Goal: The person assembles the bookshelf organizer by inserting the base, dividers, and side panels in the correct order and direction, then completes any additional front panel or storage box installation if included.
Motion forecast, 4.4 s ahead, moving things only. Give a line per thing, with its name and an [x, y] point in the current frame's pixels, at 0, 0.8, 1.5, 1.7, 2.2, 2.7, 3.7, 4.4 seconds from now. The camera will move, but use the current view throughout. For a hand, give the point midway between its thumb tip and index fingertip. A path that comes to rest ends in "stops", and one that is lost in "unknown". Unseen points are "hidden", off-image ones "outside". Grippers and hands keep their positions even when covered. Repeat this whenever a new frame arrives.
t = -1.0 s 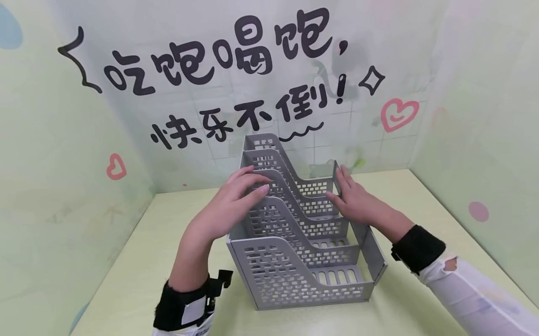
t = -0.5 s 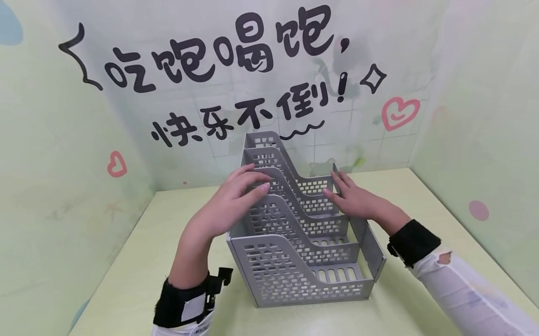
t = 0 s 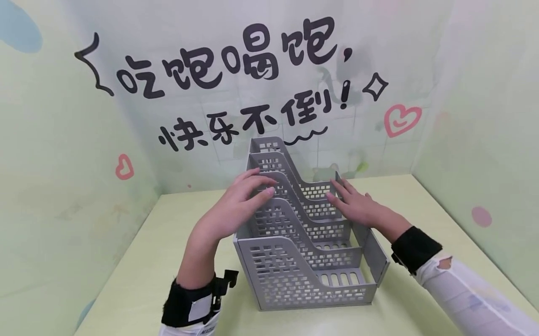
gray plastic file organizer: [298, 238] [298, 239] [297, 238] [297, 238] [299, 239] [299, 239] [311, 237] hidden
gray narrow front panel: [364, 232] [365, 235] [362, 238] [361, 235] [360, 237] [357, 237] [344, 300] hidden
left hand: [267, 189] [264, 190] [265, 189] [266, 189] [267, 191] [266, 191] [254, 215] unknown
right hand: [322, 188] [334, 198] [350, 198] [340, 201] [334, 210] [330, 190] [347, 260] unknown

